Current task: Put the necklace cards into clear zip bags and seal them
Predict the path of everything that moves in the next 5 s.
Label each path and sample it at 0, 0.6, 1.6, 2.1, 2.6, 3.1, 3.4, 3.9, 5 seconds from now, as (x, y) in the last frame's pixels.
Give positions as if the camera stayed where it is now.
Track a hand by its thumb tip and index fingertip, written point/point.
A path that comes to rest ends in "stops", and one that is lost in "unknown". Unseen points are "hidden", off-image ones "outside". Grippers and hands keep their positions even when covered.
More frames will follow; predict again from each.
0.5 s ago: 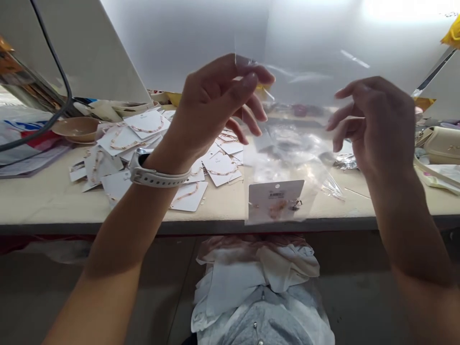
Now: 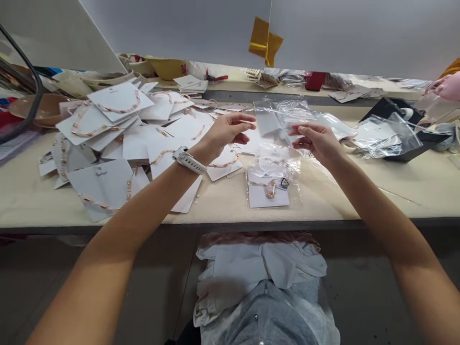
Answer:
small clear bag with necklace card: (273, 165) (272, 169) (271, 186) (272, 185) (272, 187) (271, 186) (270, 185) (272, 184) (275, 169)
left hand: (251, 127)/(256, 122) (255, 134)/(262, 131) (252, 186)/(267, 184) (247, 192)/(265, 195) (248, 196)/(263, 198) (248, 197)/(248, 203) (243, 194)/(233, 201) (278, 193)/(280, 162) (284, 143)/(269, 142)
right hand: (297, 128)/(291, 128) (298, 141)/(297, 134) (297, 181)/(293, 180) (301, 192)/(291, 195) (299, 198)/(289, 202) (299, 204)/(285, 200) (301, 210)/(288, 197) (281, 188)/(277, 161) (303, 139)/(300, 133)

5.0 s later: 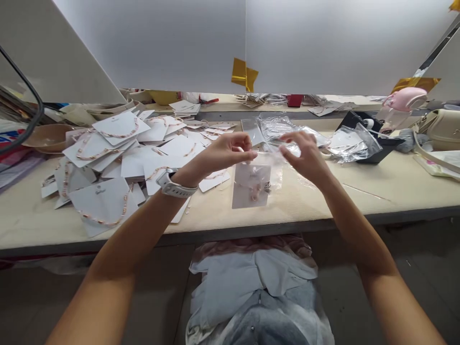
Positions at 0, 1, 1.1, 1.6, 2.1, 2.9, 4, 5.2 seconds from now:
small clear bag with necklace card: (256, 177) (286, 168) (286, 167) (287, 150) (286, 167) (296, 175) (295, 203) (300, 208)
left hand: (259, 155)/(246, 154) (271, 167)/(270, 154) (270, 168)/(271, 156) (258, 166)/(260, 162) (251, 160)/(255, 161) (253, 161)/(258, 160) (281, 196)/(286, 182) (272, 194)/(283, 197)
right hand: (278, 150)/(276, 145) (301, 161)/(288, 153) (301, 158)/(289, 151) (299, 142)/(288, 140) (302, 161)/(291, 150) (306, 184)/(300, 183) (302, 193)/(302, 188) (307, 195)/(303, 197)

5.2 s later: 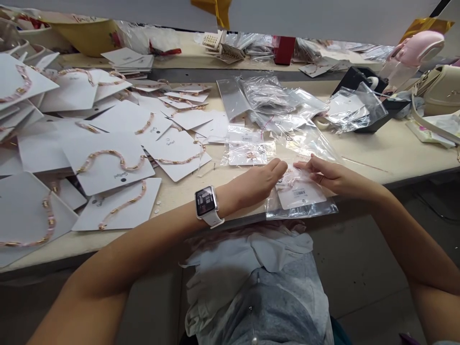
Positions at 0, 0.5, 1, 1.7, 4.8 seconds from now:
small clear bag with necklace card: (299, 190) (298, 189) (293, 185) (292, 184) hidden
left hand: (266, 177)/(279, 179) (283, 168)/(281, 172) (273, 159)/(271, 163) (267, 161)/(267, 155) unknown
right hand: (307, 175)/(300, 177) (315, 169)/(317, 171) (299, 159)/(306, 165) (298, 160)/(299, 158) (280, 76)/(295, 73)

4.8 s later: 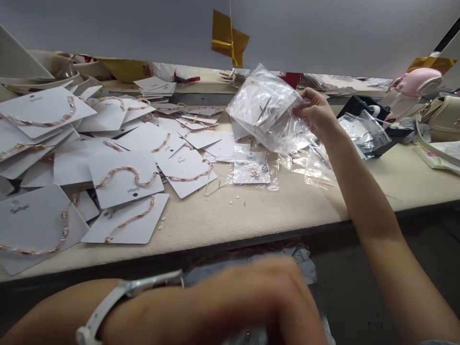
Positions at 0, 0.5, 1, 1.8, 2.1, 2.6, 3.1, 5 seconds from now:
large clear bag of packaged necklace cards: (267, 110) (252, 169) (266, 175) (258, 165) (255, 166) (261, 167) stops
right hand: (285, 105)/(299, 103) (286, 187)/(279, 197) (291, 187)/(287, 184) (275, 187)/(272, 175) (272, 199)/(265, 184) (283, 212)/(273, 211) (341, 181)/(337, 171) unknown

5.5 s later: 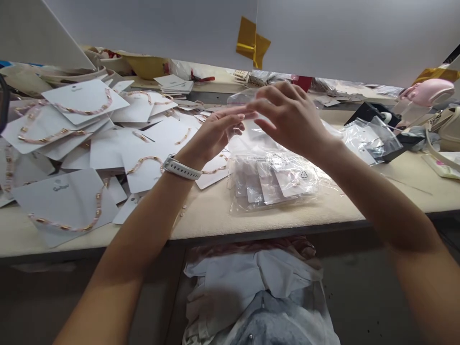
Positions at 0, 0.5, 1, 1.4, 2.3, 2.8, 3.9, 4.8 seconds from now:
large clear bag of packaged necklace cards: (273, 165) (271, 167) (271, 163) (276, 162) (279, 165) (276, 165) (275, 162) (281, 174)
left hand: (242, 118)/(253, 110) (240, 124)/(254, 109) (244, 116)/(256, 115) (234, 111)/(242, 111) (237, 113)/(244, 110) (243, 128)/(237, 103) (239, 119)/(239, 115) (232, 160)/(238, 154)
right hand: (257, 117)/(249, 109) (236, 97)/(239, 105) (261, 75)/(261, 84) (443, 84)/(431, 83) outside/(446, 155) (447, 131)/(438, 145) (310, 131)/(306, 122) (339, 161)/(338, 159)

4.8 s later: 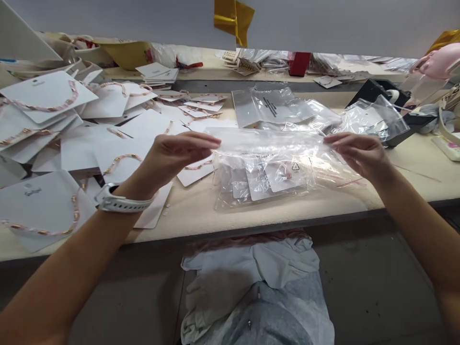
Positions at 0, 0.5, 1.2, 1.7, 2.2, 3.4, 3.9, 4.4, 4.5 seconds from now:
large clear bag of packaged necklace cards: (267, 168) (267, 174) (264, 176) (268, 177) (274, 176) (268, 174) (269, 176) (315, 158) (292, 181)
left hand: (211, 155)/(215, 149) (205, 189)/(221, 189) (209, 195)/(231, 193) (212, 201)/(226, 198) (244, 196)/(229, 195) (274, 150)/(266, 140) (278, 168)/(271, 156) (315, 193)/(309, 223) (298, 242)/(276, 273)
right hand: (333, 151)/(333, 149) (327, 186)/(323, 185) (321, 193)/(314, 189) (329, 194)/(314, 189) (350, 186)/(331, 183) (312, 149)/(302, 139) (330, 147)/(328, 138) (333, 140)/(310, 134) (328, 143)/(308, 125)

